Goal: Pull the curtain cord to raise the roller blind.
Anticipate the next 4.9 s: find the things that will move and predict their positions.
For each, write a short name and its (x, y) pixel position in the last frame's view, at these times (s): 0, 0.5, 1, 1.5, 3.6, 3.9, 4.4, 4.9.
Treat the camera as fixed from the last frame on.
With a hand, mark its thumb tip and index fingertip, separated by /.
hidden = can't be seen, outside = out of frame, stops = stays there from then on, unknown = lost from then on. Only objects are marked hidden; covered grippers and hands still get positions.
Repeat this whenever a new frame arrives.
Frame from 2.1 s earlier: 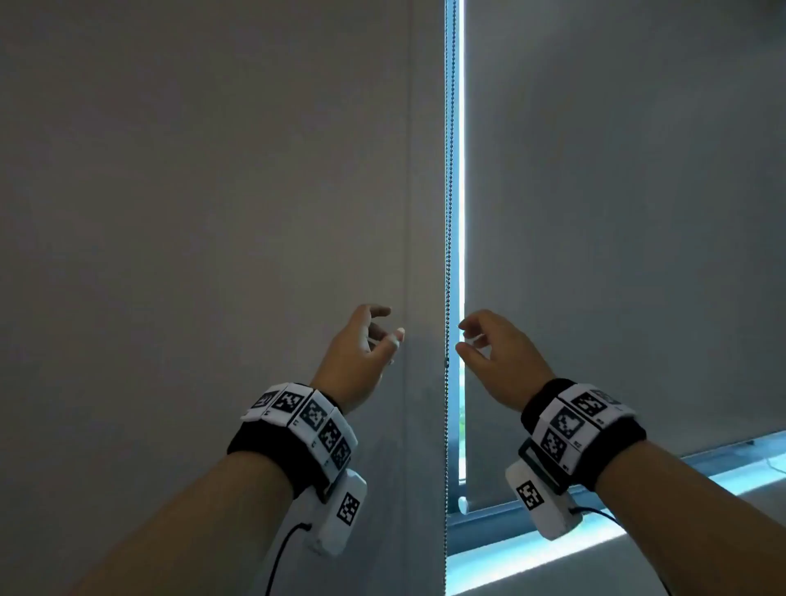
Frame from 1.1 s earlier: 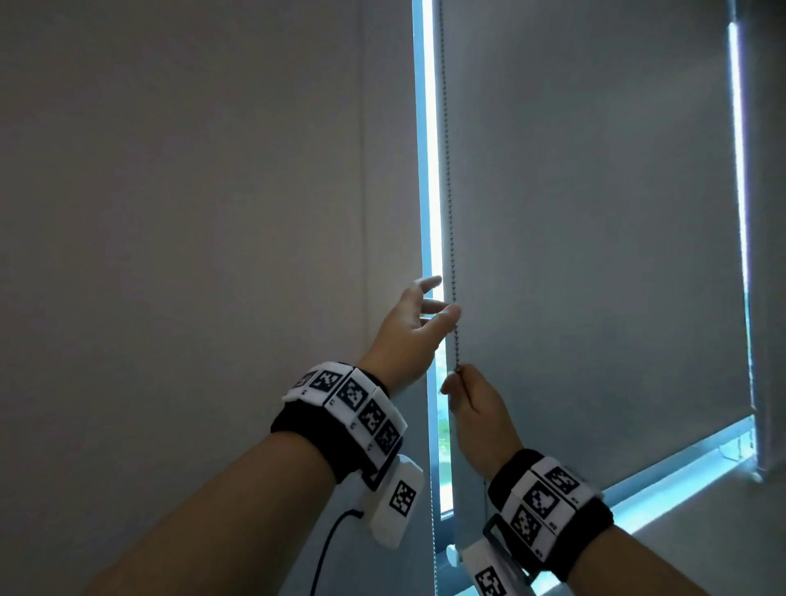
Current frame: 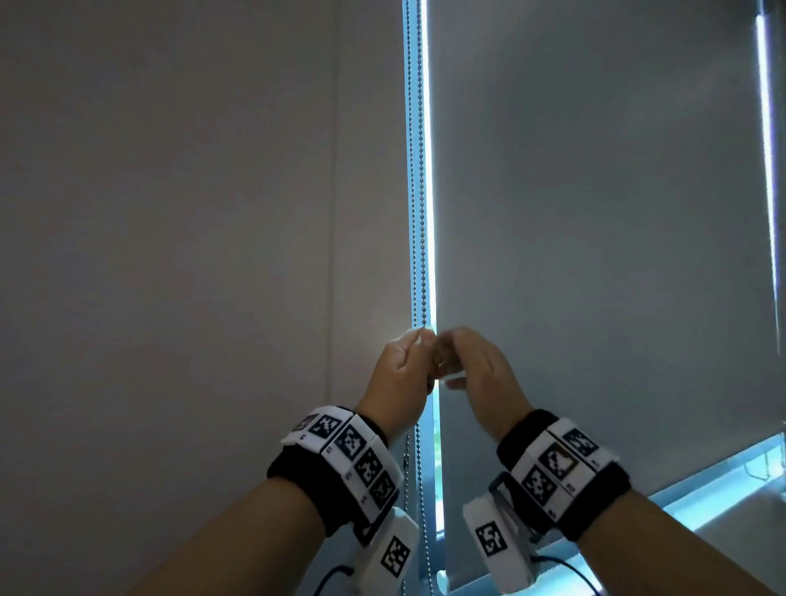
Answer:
metal bead-chain curtain cord: (424, 322) (454, 353) (448, 320) (441, 314) (438, 341) (432, 321) (450, 369) (432, 324)
gray roller blind: (206, 295) (189, 300) (191, 288) (205, 281) (205, 141) (205, 102) (196, 35) (218, 3)
left hand: (430, 333)/(434, 363) (469, 410)/(458, 439) (449, 265)/(452, 266) (434, 195)/(435, 233) (435, 259)/(431, 293) (430, 334)/(433, 372) (450, 453)/(450, 490) (428, 218)/(441, 230)
right hand: (456, 340)/(429, 348) (426, 262)/(438, 299) (427, 343)/(424, 383) (429, 420)/(439, 451) (438, 366)/(416, 398) (455, 290)/(431, 299) (429, 279)/(440, 322) (414, 356)/(426, 397)

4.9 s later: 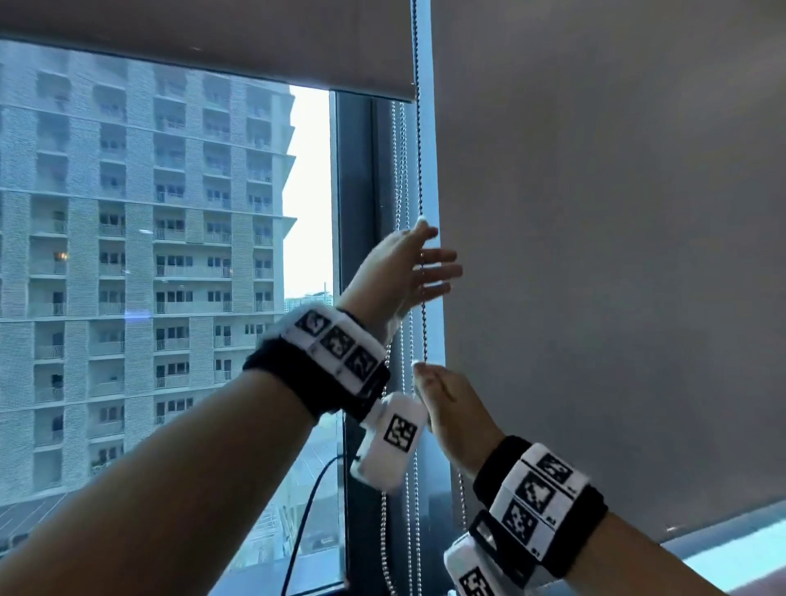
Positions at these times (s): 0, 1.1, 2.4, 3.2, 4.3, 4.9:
metal bead-chain curtain cord: (425, 332) (433, 352) (420, 352) (436, 353) (449, 277) (456, 281)
left hand: (423, 224)/(441, 236) (438, 419)/(438, 457) (418, 261)/(411, 298) (446, 380)/(468, 410) (462, 219)/(439, 212) (484, 240)/(461, 234)
right hand: (411, 364)/(422, 406) (425, 252)/(412, 258) (450, 343)/(418, 364) (425, 251)/(427, 283) (433, 289)/(432, 317) (450, 293)/(445, 317)

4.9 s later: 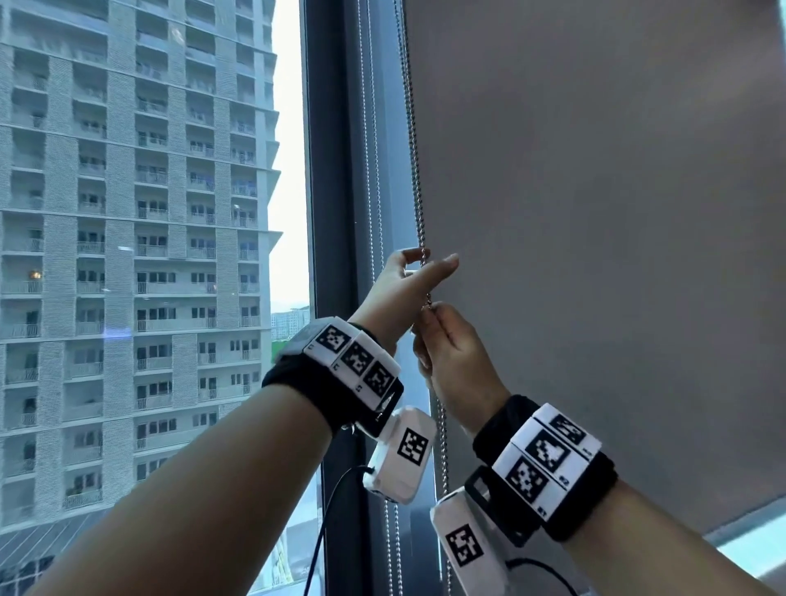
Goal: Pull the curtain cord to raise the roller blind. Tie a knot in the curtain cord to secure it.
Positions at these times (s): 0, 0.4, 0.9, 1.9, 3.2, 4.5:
metal bead-chain curtain cord: (427, 297) (423, 303) (385, 339) (399, 344) (405, 278) (394, 270)
left hand: (453, 256)/(433, 250) (441, 255)/(433, 258) (390, 264)/(410, 273) (405, 364)/(408, 377) (404, 246)/(408, 271) (377, 267)/(385, 290)
right hand: (421, 310)/(416, 336) (415, 313)/(408, 335) (393, 337)/(397, 348) (409, 354)/(390, 344) (434, 249)/(411, 248) (449, 296)/(442, 326)

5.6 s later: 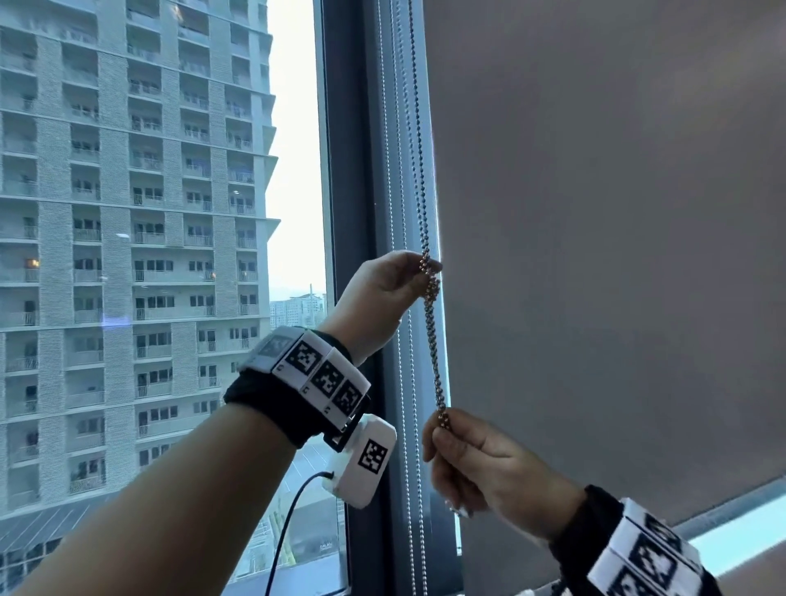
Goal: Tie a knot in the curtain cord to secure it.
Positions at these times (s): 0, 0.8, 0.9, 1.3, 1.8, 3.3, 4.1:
metal bead-chain curtain cord: (430, 295) (423, 292) (424, 293) (432, 303) (426, 251) (408, 257) (443, 268)
left hand: (428, 276)/(440, 266) (415, 283)/(437, 269) (417, 282)/(438, 268) (435, 305)/(448, 271) (411, 232)/(415, 206) (379, 266)/(357, 269) (436, 245)/(446, 267)
right hand: (430, 431)/(428, 461) (414, 464)/(407, 495) (419, 466)/(420, 498) (416, 466)/(417, 498) (481, 344)/(495, 343) (401, 250)/(405, 260) (444, 253)/(456, 269)

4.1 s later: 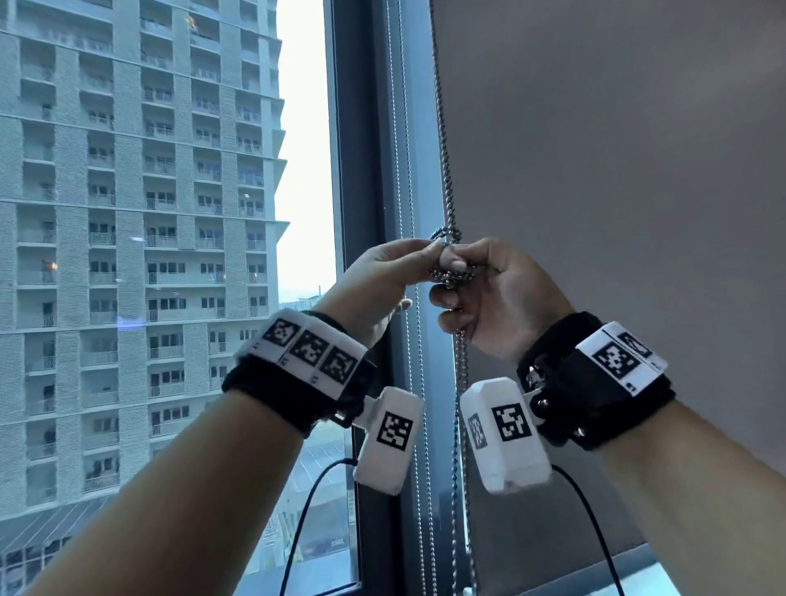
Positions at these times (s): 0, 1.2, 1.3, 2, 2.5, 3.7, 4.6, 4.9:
metal bead-chain curtain cord: (452, 270) (437, 279) (433, 281) (448, 270) (431, 280) (455, 244) (437, 259) (429, 260)
left hand: (446, 247)/(455, 269) (422, 329)/(417, 358) (421, 333)/(416, 366) (400, 335)/(404, 371) (453, 417)/(427, 447) (451, 228)/(463, 240) (428, 233)/(425, 256) (427, 237)/(423, 268)
right hand: (453, 256)/(465, 271) (435, 280)/(434, 282) (430, 291)/(429, 286) (454, 264)/(455, 256) (439, 300)/(438, 260) (480, 216)/(472, 225) (442, 246)/(430, 246) (435, 243)/(429, 257)

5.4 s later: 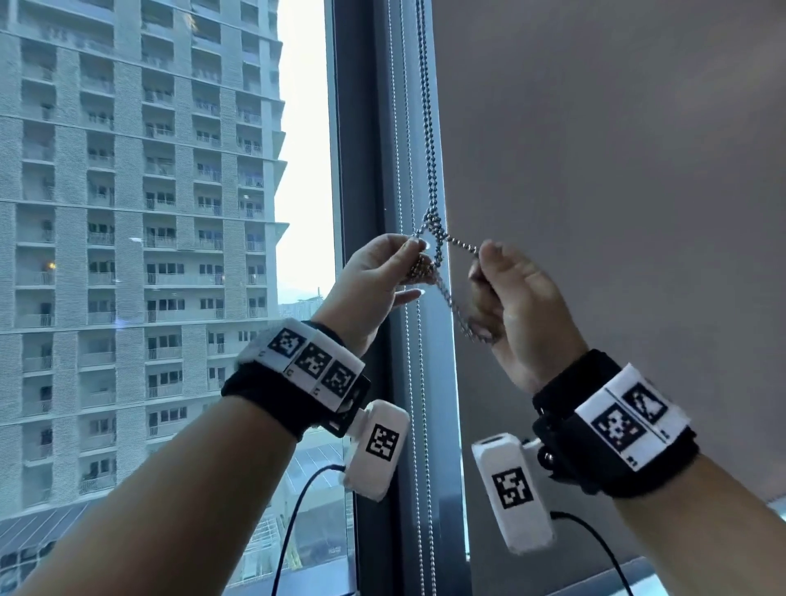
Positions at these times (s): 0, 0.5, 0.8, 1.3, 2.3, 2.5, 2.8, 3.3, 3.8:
metal bead-chain curtain cord: (432, 252) (428, 266) (443, 278) (436, 274) (424, 226) (416, 222) (426, 228) (441, 217) (445, 223)
left hand: (417, 243)/(427, 250) (426, 251)/(445, 270) (457, 241)/(458, 258) (447, 228)/(437, 258) (420, 210)/(427, 232) (406, 201)/(422, 219) (414, 211)/(434, 205) (403, 211)/(419, 199) (453, 189)/(473, 203)
right hand: (485, 246)/(481, 282) (459, 336)/(462, 368) (440, 357)/(449, 396) (438, 369)/(432, 410) (501, 204)/(507, 193) (483, 208)/(452, 218) (428, 202)/(416, 213) (456, 203)/(453, 214) (459, 213)/(460, 218)

